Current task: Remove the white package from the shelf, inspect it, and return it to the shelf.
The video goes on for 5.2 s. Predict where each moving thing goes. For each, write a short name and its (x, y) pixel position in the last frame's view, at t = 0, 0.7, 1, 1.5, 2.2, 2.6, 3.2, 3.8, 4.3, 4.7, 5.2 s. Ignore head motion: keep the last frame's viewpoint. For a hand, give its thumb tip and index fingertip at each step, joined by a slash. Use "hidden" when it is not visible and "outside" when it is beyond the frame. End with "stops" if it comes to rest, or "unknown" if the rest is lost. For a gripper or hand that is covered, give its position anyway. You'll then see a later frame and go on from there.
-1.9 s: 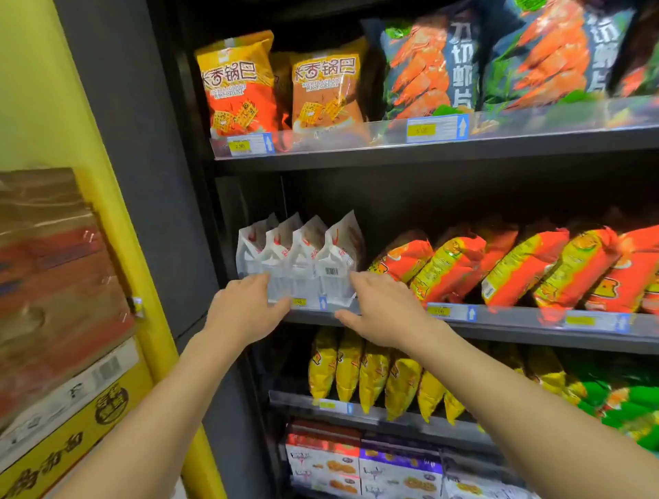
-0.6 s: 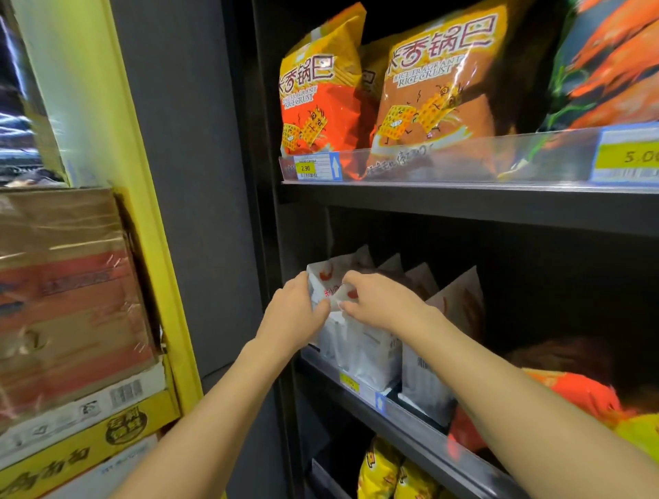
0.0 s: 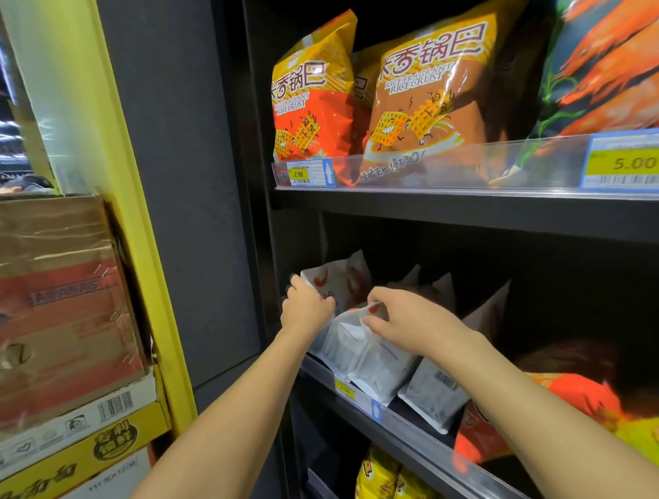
white shrimp cracker package: (335, 288) (344, 290) (334, 282) (286, 293) (204, 314) (181, 347) (200, 381) (171, 358) (221, 394) (229, 395) (226, 347)
white shrimp cracker package: (350, 331) (355, 336) (351, 338) (348, 338) (364, 299) stops
white shrimp cracker package: (389, 355) (393, 360) (392, 362) (390, 358) (405, 322) stops
left hand: (332, 297)/(294, 273) (344, 301)/(318, 274) (342, 291)/(316, 266) (285, 296)/(248, 271) (136, 320)/(120, 305) outside/(73, 329) (62, 383)/(120, 371) (75, 409)/(129, 377) (139, 382)/(175, 373) (132, 362)/(175, 366) (188, 354)/(147, 297)
right hand: (365, 315)/(366, 305) (372, 318)/(372, 306) (368, 315)/(366, 303) (340, 312)/(341, 282) (267, 304)/(268, 297) (245, 355)/(241, 344) (287, 372)/(267, 361) (369, 295)/(300, 318) (295, 354)/(283, 350) (309, 338)/(290, 345) (265, 356)/(289, 320)

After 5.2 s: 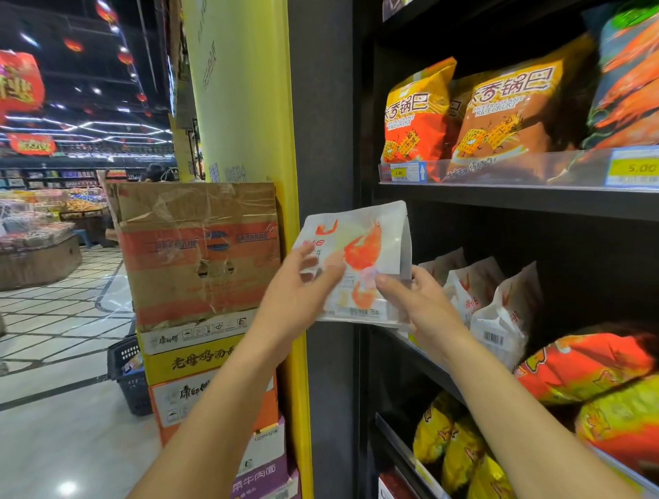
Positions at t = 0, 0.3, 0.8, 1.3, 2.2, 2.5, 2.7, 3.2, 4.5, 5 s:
white shrimp cracker package: (355, 264) (341, 266) (326, 267) (334, 275) (322, 279) (321, 276) (320, 270) (320, 259) (404, 261) (416, 266)
white shrimp cracker package: (443, 270) (443, 270) (443, 270) (443, 270) (443, 270) (443, 270) (443, 270) (443, 270) (429, 304) (433, 305)
white shrimp cracker package: (474, 288) (474, 288) (474, 288) (474, 288) (474, 288) (474, 288) (474, 288) (474, 288) (458, 324) (460, 324)
left hand: (343, 258)/(316, 234) (373, 279)/(336, 242) (331, 277)/(324, 253) (294, 268)/(307, 263) (282, 278)/(291, 276) (284, 282)/(288, 280) (290, 290)/(291, 278) (311, 281)/(292, 258) (400, 286)/(379, 261) (418, 291)/(395, 273)
right hand: (375, 274)/(387, 264) (374, 274)/(361, 260) (380, 270)/(376, 264) (384, 276)/(373, 278) (366, 267)/(363, 272) (366, 271)/(361, 275) (367, 284)/(363, 282) (392, 286)/(408, 256) (446, 290)/(449, 271) (449, 295)/(453, 279)

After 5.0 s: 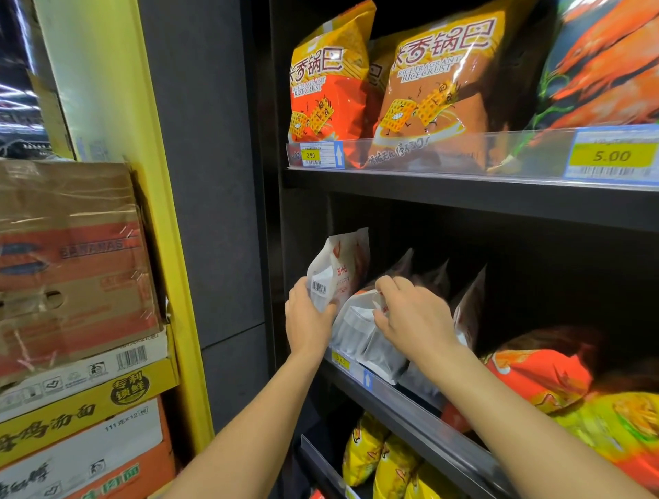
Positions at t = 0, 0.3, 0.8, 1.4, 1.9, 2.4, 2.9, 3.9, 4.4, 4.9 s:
white shrimp cracker package: (337, 273) (333, 275) (326, 280) (319, 278) stops
white shrimp cracker package: (357, 319) (358, 320) (357, 320) (364, 299) (363, 294) (361, 290) (308, 297) (234, 315) (199, 335) (208, 339)
white shrimp cracker package: (389, 348) (392, 346) (388, 347) (385, 348) (378, 351) (376, 350) (341, 361) stops
left hand: (340, 298)/(314, 279) (329, 308)/(304, 294) (330, 308)/(301, 284) (344, 303)/(321, 283) (368, 308)/(338, 284) (360, 311)/(334, 279) (299, 298)/(270, 269) (74, 299)/(133, 296) (158, 344)/(177, 332) (170, 344)/(190, 334)
right hand: (375, 306)/(379, 285) (379, 320)/(384, 297) (372, 305)/(375, 278) (378, 304)/(382, 271) (378, 310)/(382, 286) (381, 309)/(384, 300) (359, 300)/(366, 290) (286, 305)/(279, 300) (309, 284)/(284, 290) (274, 305)/(271, 303)

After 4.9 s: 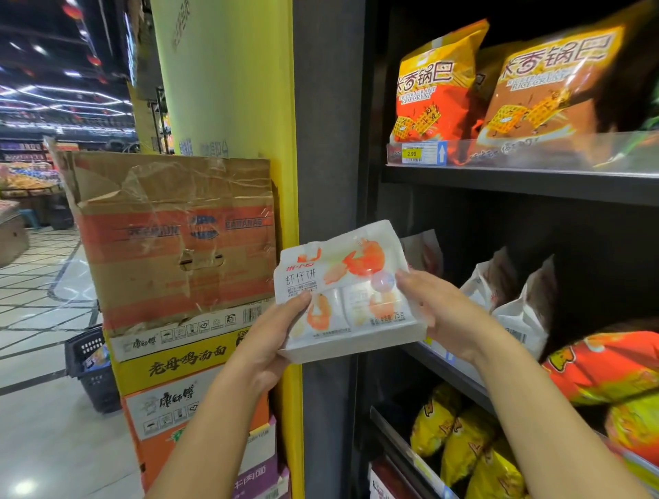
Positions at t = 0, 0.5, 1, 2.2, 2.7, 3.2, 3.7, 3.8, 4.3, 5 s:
white shrimp cracker package: (348, 291) (361, 292) (351, 276) (349, 301) (351, 289) (369, 271) (411, 267) (418, 263) (442, 267) (434, 278)
white shrimp cracker package: (487, 286) (487, 286) (487, 286) (487, 286) (487, 286) (487, 286) (505, 300) (507, 299) (510, 287) (513, 280)
left hand: (314, 294)/(318, 292) (300, 273)/(305, 278) (375, 290)/(347, 254) (290, 297)/(309, 298) (316, 313)/(316, 299) (353, 301)/(327, 267) (409, 296)/(377, 262) (416, 293)/(385, 261) (444, 288)/(415, 263) (432, 304)/(393, 276)
right hand: (396, 271)/(383, 274) (401, 268)/(397, 268) (369, 284)/(375, 266) (394, 280)/(386, 280) (397, 277)/(385, 278) (454, 275)/(460, 240) (490, 296)/(490, 267) stops

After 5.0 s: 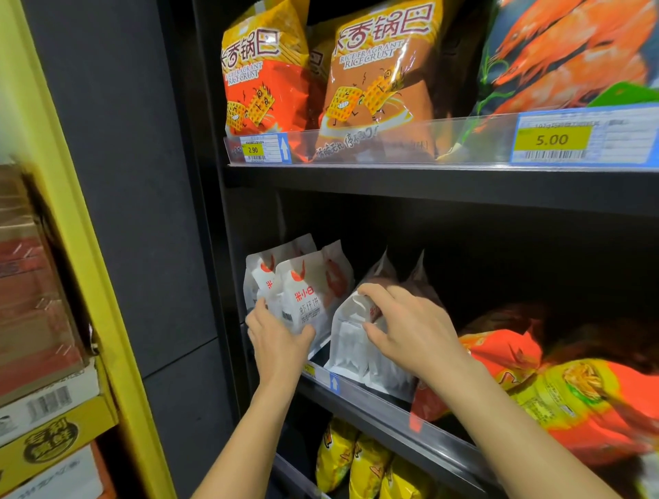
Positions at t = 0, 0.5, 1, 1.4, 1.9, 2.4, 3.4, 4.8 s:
white shrimp cracker package: (357, 329) (357, 311) (354, 307) (282, 323) (120, 429) hidden hidden hidden
left hand: (312, 324)/(265, 298) (373, 323)/(338, 290) (361, 316)/(327, 289) (294, 304)/(261, 286) (159, 367)/(163, 350) outside/(11, 429) outside outside
right hand: (364, 314)/(358, 278) (370, 314)/(370, 274) (381, 320)/(376, 308) (364, 320)/(365, 309) (274, 341)/(290, 304) (240, 393)/(226, 380) (238, 486)/(192, 453) outside/(38, 497)

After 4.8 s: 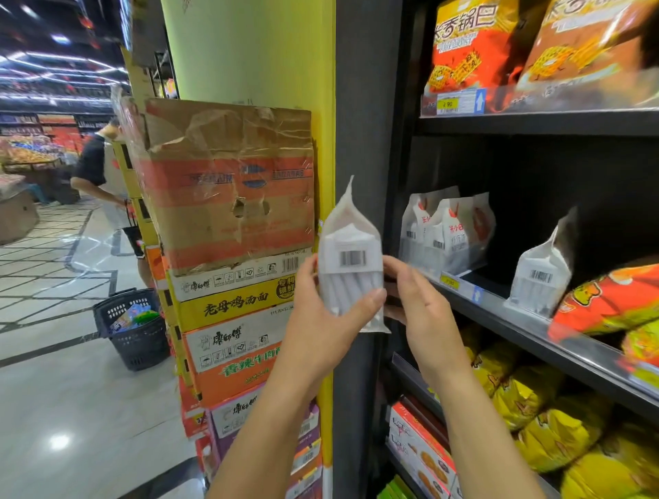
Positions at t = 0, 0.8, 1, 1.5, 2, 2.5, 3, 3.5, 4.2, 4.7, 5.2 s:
white shrimp cracker package: (351, 262) (364, 266) (382, 259) (430, 234) (460, 223) (493, 215) (507, 216) (503, 231) (509, 223) (509, 223) hidden
white shrimp cracker package: (542, 273) (542, 273) (542, 273) (542, 273) (542, 273) (555, 265) (554, 265) (550, 266) (556, 256) (549, 234) (488, 216)
left hand: (384, 291)/(330, 249) (319, 273)/(332, 266) (328, 264)/(335, 263) (398, 264)/(381, 246) (448, 251)/(408, 225) (488, 243)/(450, 216) (508, 243)/(466, 220) (499, 265)/(456, 237) (573, 275)/(523, 237) (551, 253)/(516, 221) (454, 221)/(435, 204)
right hand: (397, 268)/(374, 258) (416, 258)/(398, 263) (431, 259)/(420, 256) (485, 243)/(486, 227) (528, 250)/(534, 219) (545, 267)/(551, 241) (550, 282)/(556, 254) (547, 287)/(555, 256) (577, 279)/(586, 249) (574, 265)/(583, 246) (535, 222)/(553, 212)

